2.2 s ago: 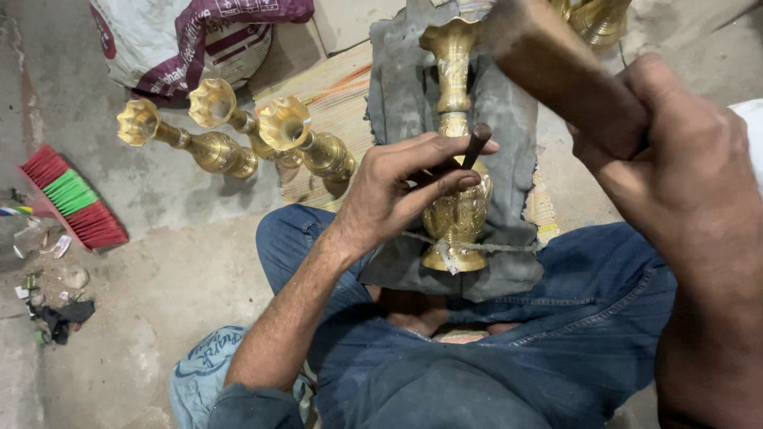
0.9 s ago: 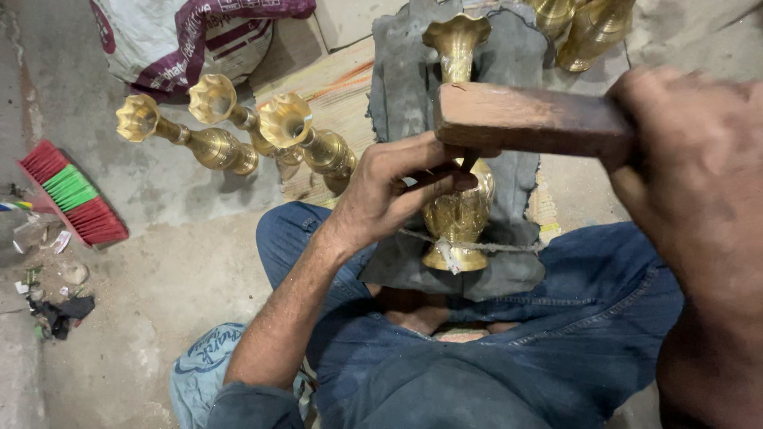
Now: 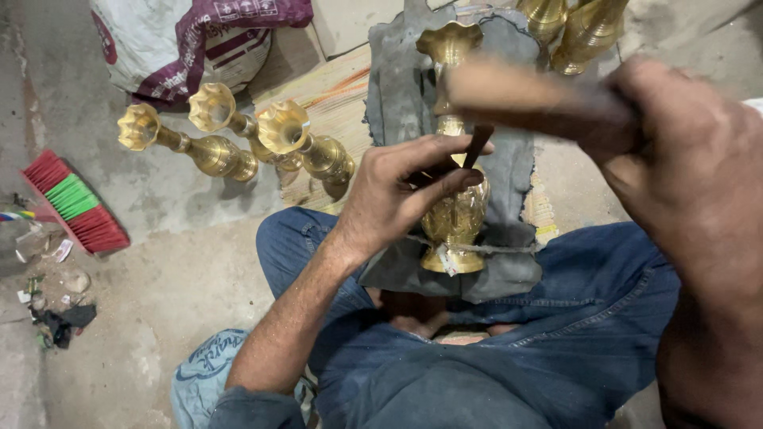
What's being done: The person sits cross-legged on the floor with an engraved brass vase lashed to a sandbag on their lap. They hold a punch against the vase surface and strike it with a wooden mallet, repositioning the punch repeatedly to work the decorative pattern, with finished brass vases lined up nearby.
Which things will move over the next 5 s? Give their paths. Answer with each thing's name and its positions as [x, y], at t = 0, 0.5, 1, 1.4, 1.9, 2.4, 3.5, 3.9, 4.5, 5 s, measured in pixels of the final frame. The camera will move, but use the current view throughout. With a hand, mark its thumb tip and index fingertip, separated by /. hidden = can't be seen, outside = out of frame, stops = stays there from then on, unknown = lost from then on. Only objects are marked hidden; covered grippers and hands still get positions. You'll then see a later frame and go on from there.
wooden mallet: [546, 102] [532, 97] [528, 117] [528, 114] [516, 131] [519, 135] [517, 128] [511, 129] [506, 146] [476, 173]
dark metal punch: [476, 149] [467, 153] [464, 157] [461, 153] [453, 167] [443, 183] [463, 179] [462, 177] [463, 191] hidden
left hand: [469, 185]/[480, 145] [459, 186]/[472, 150] [456, 186]/[468, 150] [453, 187]/[466, 147] [449, 187]/[458, 157] [447, 207]/[439, 171] [474, 202]/[464, 172] [475, 201]/[464, 173] [476, 205]/[464, 183] [469, 219]/[451, 207]
right hand: [584, 132]/[612, 100] [568, 138]/[597, 112] [580, 136]/[607, 115] [581, 140]/[597, 107] [576, 142]/[599, 110] [560, 157]/[581, 112] [579, 133]/[603, 101] [583, 132]/[595, 96] [582, 143]/[590, 101] [569, 167]/[577, 130]

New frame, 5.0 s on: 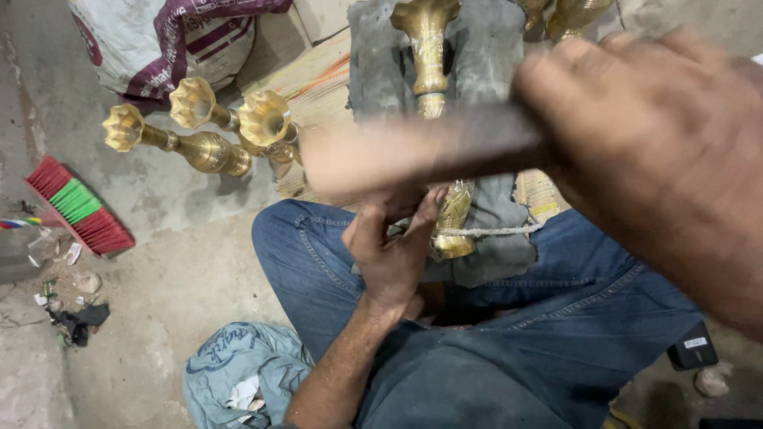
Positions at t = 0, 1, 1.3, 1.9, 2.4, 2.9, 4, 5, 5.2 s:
wooden mallet: [429, 149] [440, 217] [474, 173] [580, 153] [640, 175] [642, 141] [558, 102] [581, 130] [631, 141]
dark metal punch: hidden hidden hidden [499, 176] [523, 175] [511, 170] [434, 158] [450, 170] [455, 181]
left hand: [437, 201]/[415, 189] [443, 214]/[432, 203] [448, 198]/[436, 182] [499, 196]/[513, 158] [502, 200]/[524, 163] [496, 198]/[503, 162] [433, 193]/[434, 150] [442, 204]/[445, 158] [445, 213]/[456, 171]
right hand: [532, 135]/[537, 90] [549, 168]/[541, 124] [583, 151]/[577, 111] [596, 151]/[636, 143] [599, 173]/[634, 173] [599, 173]/[643, 157] [577, 149]/[593, 122] [580, 167]/[608, 151] [584, 170]/[617, 162]

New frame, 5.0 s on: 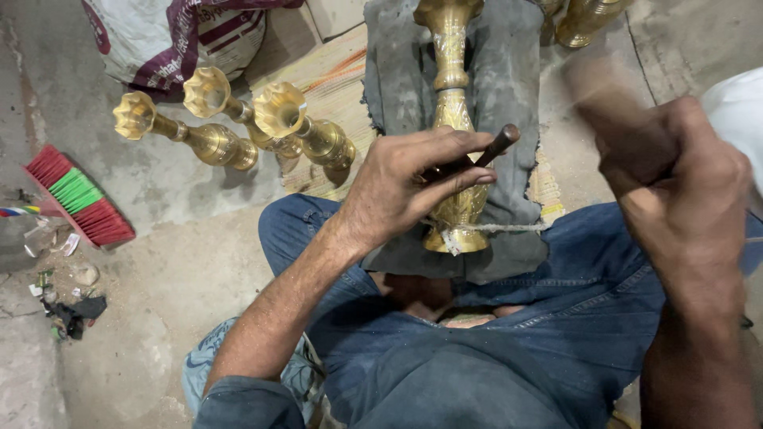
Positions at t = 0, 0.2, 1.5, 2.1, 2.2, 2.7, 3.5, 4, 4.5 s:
wooden mallet: [618, 116] [664, 128] [635, 183] [621, 181] [579, 180] [469, 109] [468, 120] [515, 121] [570, 108]
dark metal punch: [492, 150] [496, 162] [473, 148] [480, 185] [476, 190] hidden hidden [453, 170] [489, 163]
left hand: [483, 183]/[488, 139] [484, 193]/[497, 152] [465, 180]/[479, 143] [464, 201]/[483, 168] [466, 205]/[485, 178] [437, 181]/[424, 166] [440, 186]/[425, 175] [460, 184]/[451, 158] [496, 182]/[488, 150]
right hand: [614, 152]/[646, 136] [615, 157]/[650, 148] [624, 164]/[650, 160] [617, 154]/[652, 147] [618, 155]/[641, 148] [553, 88]/[552, 48] [549, 84]/[552, 61] [585, 129]/[582, 83] [656, 115]/[675, 69]

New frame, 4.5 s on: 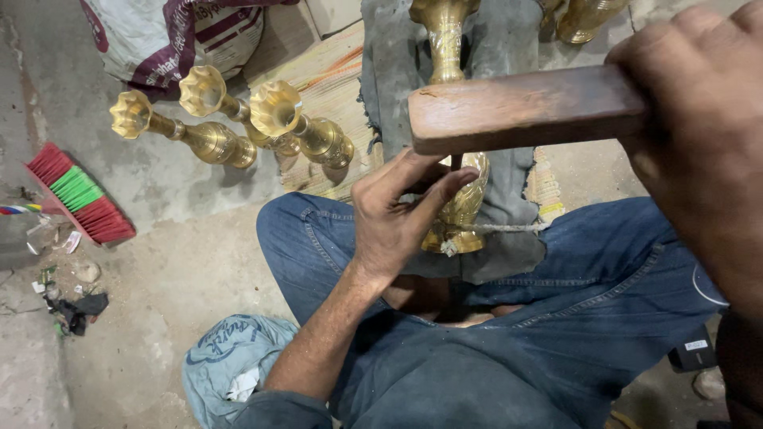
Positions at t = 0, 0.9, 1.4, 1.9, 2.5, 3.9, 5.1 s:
wooden mallet: [531, 110] [517, 111] [522, 114] [535, 97] [529, 117] [520, 114] [550, 53]
dark metal punch: [457, 162] [455, 157] [456, 162] [460, 157] [464, 163] [450, 155] [457, 144]
right hand: [610, 116]/[624, 72] [580, 139]/[603, 95] [585, 114]/[603, 83] [590, 130]/[600, 79] [592, 135]/[614, 92] [600, 128]/[612, 94] [575, 113]/[588, 61]

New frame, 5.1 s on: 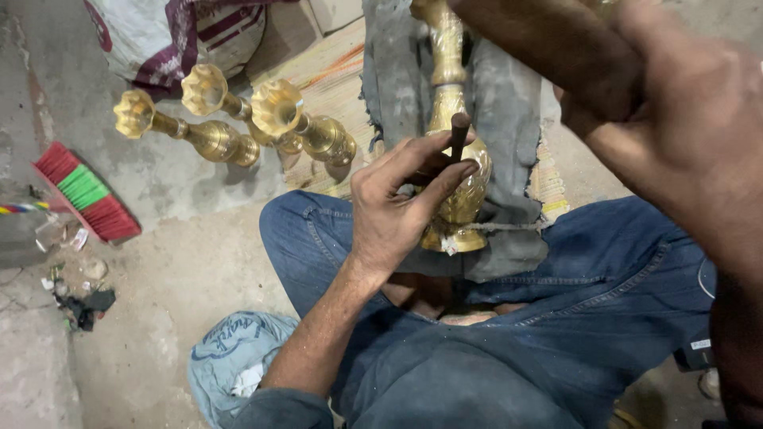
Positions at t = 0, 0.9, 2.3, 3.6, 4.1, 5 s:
wooden mallet: [554, 45] [550, 128] [661, 142] [453, 140] [457, 156] [446, 179]
dark metal punch: [458, 142] hidden [526, 180] [432, 189] hidden hidden
left hand: [460, 171]/[457, 136] [477, 182]/[475, 156] [520, 211]/[521, 173] [455, 197]/[442, 187] [450, 198]/[430, 193] [449, 201]/[434, 193]
right hand: [581, 108]/[595, 53] [623, 139]/[628, 101] [661, 170]/[686, 147] [587, 99]/[576, 77] [556, 131]/[537, 84] [560, 131]/[518, 87]

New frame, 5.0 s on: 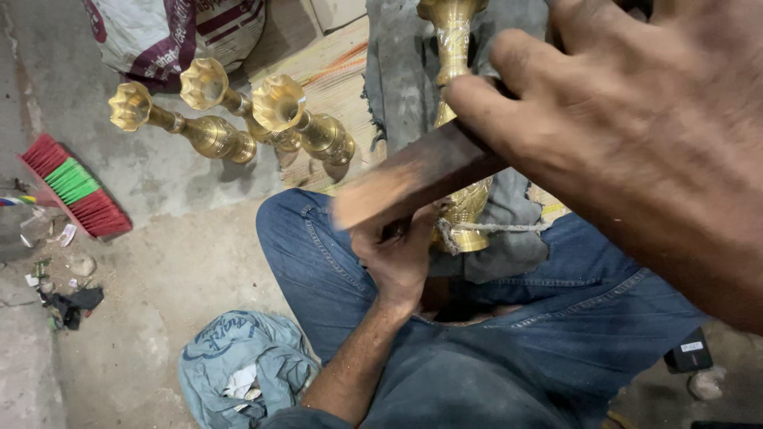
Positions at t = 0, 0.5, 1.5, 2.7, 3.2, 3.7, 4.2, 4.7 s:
wooden mallet: [423, 173] [466, 109] [528, 5] [533, 25] [548, 2] outside [530, 31] [535, 26]
dark metal punch: hidden [376, 175] [464, 80] [475, 82] [477, 77] [480, 77] [481, 79] [474, 83]
left hand: [431, 199]/[416, 190] [395, 178]/[395, 159] [480, 117]/[469, 83] [485, 115]/[473, 83] [485, 113]/[478, 75] [484, 118]/[476, 82] [483, 119]/[476, 82] [480, 122]/[471, 86]
right hand: [544, 123]/[500, 74] [459, 170]/[500, 102] [583, 49]/[602, 6] [584, 61]/[596, 13] [562, 58]/[579, 7] [573, 61]/[588, 17] [581, 68]/[596, 26] [588, 50]/[592, 3]

